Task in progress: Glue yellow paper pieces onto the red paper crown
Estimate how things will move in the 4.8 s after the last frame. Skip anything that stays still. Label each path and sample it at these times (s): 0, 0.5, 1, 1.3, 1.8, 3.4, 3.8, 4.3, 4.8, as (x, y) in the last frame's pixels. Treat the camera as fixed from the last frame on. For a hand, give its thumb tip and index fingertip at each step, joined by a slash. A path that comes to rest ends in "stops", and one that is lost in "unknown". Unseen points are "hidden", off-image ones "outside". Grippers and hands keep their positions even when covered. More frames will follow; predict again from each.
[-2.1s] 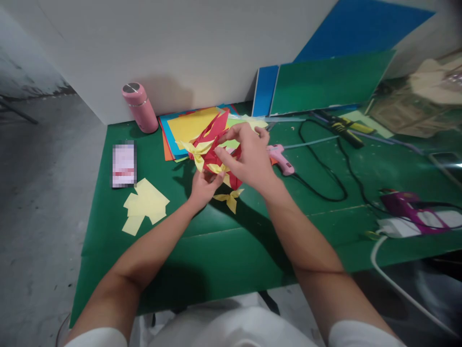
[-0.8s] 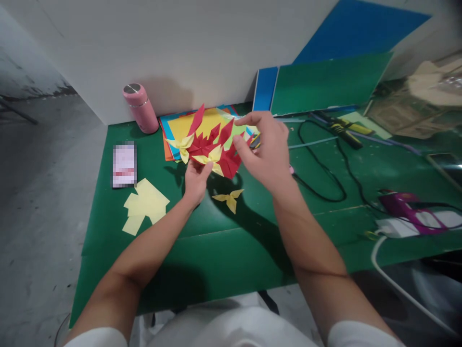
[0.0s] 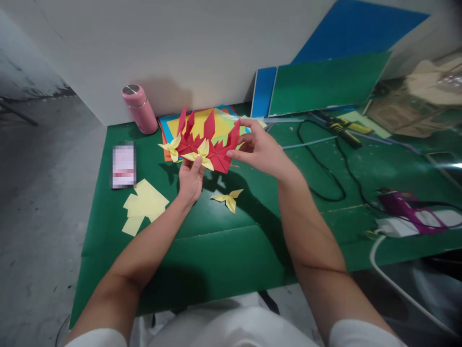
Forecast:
pink hot glue gun: (277, 157) (277, 157) (277, 157) (277, 157) (277, 157) (270, 153) (283, 141) (259, 140) (252, 143)
left hand: (202, 152)/(193, 145) (202, 150)/(200, 153) (203, 151)/(201, 155) (204, 155)/(203, 150) (204, 158)/(200, 158) (208, 157)/(193, 148) (212, 160)/(198, 149) (215, 164)/(201, 150) (218, 163)/(205, 151)
right hand: (225, 154)/(230, 124) (224, 154)/(230, 119) (225, 154)/(230, 117) (229, 153)/(231, 121) (235, 162)/(224, 134) (263, 162)/(276, 162) (277, 150)/(284, 154) (249, 152)/(259, 143) (247, 154)/(254, 147)

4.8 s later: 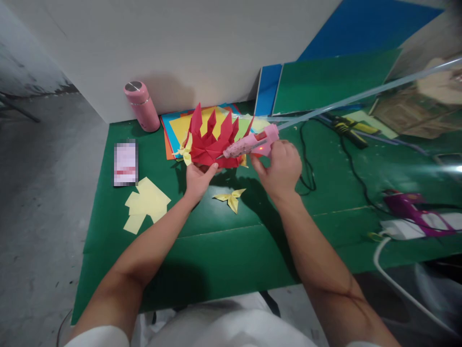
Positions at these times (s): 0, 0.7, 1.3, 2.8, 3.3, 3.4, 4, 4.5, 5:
red paper crown: (216, 145) (215, 145) (215, 144) (206, 142) stops
pink hot glue gun: (256, 142) (269, 136) (264, 139) (276, 149) (276, 154) stops
yellow folded paper butterfly: (232, 199) (232, 199) (232, 199) (232, 199) (232, 199) (228, 199) (215, 188) (212, 189) (212, 191)
left hand: (221, 162)/(208, 150) (220, 162)/(205, 153) (218, 161)/(201, 146) (209, 155)/(198, 151) (210, 155)/(200, 157) stops
right hand: (250, 153)/(257, 146) (260, 148)/(265, 142) (261, 149)/(264, 142) (279, 152)/(279, 158) (243, 189)/(242, 192) (237, 193)/(233, 197) (232, 191)/(225, 199) (212, 193)/(212, 188) (220, 191)/(215, 195)

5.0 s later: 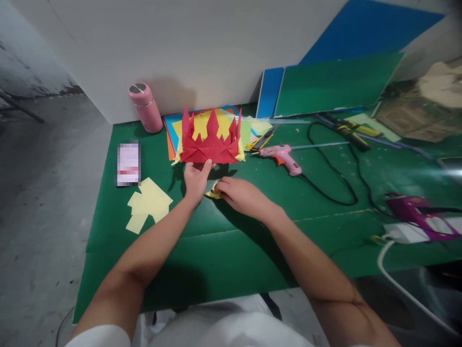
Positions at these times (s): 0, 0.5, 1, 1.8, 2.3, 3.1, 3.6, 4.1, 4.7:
yellow folded paper butterfly: (214, 192) (215, 194) (219, 162) (211, 156) (211, 156) (210, 155) (213, 153) (220, 159) (219, 158)
left hand: (214, 155)/(204, 158) (213, 155)/(203, 158) (217, 160)/(205, 159) (219, 162)/(207, 157) (214, 160)/(207, 158) (214, 158)/(208, 158) (213, 157)/(209, 158) (221, 165)/(218, 159) (219, 163)/(215, 155)
right hand: (222, 192)/(218, 195) (220, 196)/(219, 194) (225, 165)/(222, 165) (216, 158)/(212, 160) (216, 158)/(210, 160) (215, 163)/(209, 159) (209, 175)/(209, 176) (222, 156)/(219, 158) (219, 186)/(226, 194)

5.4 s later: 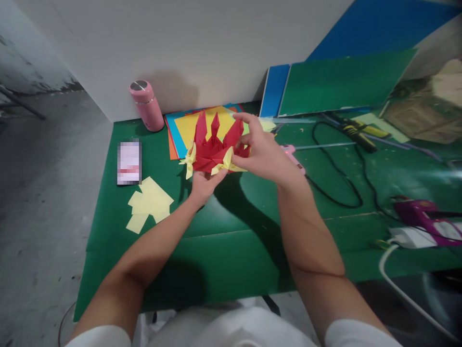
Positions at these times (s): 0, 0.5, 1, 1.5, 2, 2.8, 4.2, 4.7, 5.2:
red paper crown: (220, 147) (228, 142) (228, 144) (226, 144) (227, 144) (222, 144) (231, 144) (225, 145) (225, 148)
yellow folded paper butterfly: (225, 162) (236, 158) (229, 163) (227, 163) (230, 162) (228, 163) (243, 163) (239, 179) (245, 183)
left hand: (229, 168)/(223, 157) (188, 149)/(213, 146) (207, 155)/(210, 151) (205, 154)/(208, 151) (202, 150)/(207, 146) (198, 152)/(203, 147) (204, 156)/(207, 151) (212, 158)/(213, 154) (216, 160)/(218, 155)
right hand: (228, 153)/(228, 119) (241, 149)/(241, 117) (238, 157)/(230, 124) (235, 156)/(228, 123) (240, 156)/(231, 124) (237, 158)/(226, 129) (251, 131)/(249, 95) (221, 145)/(222, 155) (220, 149)/(220, 156)

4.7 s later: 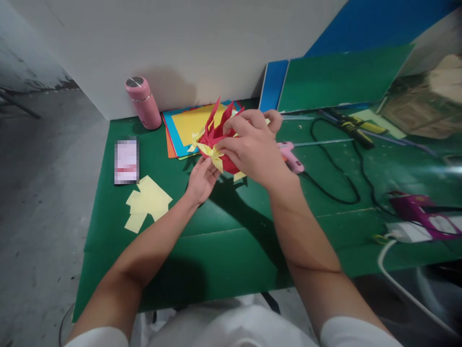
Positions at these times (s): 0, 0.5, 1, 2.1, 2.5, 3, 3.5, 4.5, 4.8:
red paper crown: (224, 143) (224, 146) (225, 147) (226, 148) (227, 147) (229, 152) (221, 149) (208, 114) (208, 113)
yellow folded paper butterfly: (239, 176) (244, 181) (245, 181) (244, 183) (244, 183) (232, 177) (220, 173) (209, 135) (212, 136)
left hand: (211, 156)/(212, 152) (215, 157)/(217, 152) (216, 158)/(218, 153) (217, 158)/(218, 154) (218, 158)/(218, 155) (201, 149)/(210, 150) (196, 146)/(210, 145) (192, 154)/(190, 150) (207, 164)/(211, 159)
right hand: (221, 143)/(221, 152) (219, 146)/(219, 154) (222, 145)/(220, 156) (227, 144)/(224, 156) (224, 144)/(224, 155) (266, 116)/(258, 114) (244, 159)/(244, 152) (228, 106)/(218, 97) (234, 124)/(229, 111)

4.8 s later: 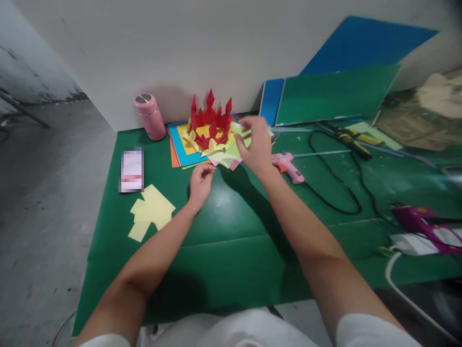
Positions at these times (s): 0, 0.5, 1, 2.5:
pink hot glue gun: (285, 164) (281, 162) (285, 162) (315, 161)
left hand: (210, 174)/(213, 170) (215, 178)/(223, 176) (215, 177)/(222, 175) (218, 153)/(207, 131)
right hand: (235, 137)/(230, 125) (281, 167)/(291, 157) (283, 172)/(293, 160) (280, 157)/(279, 151)

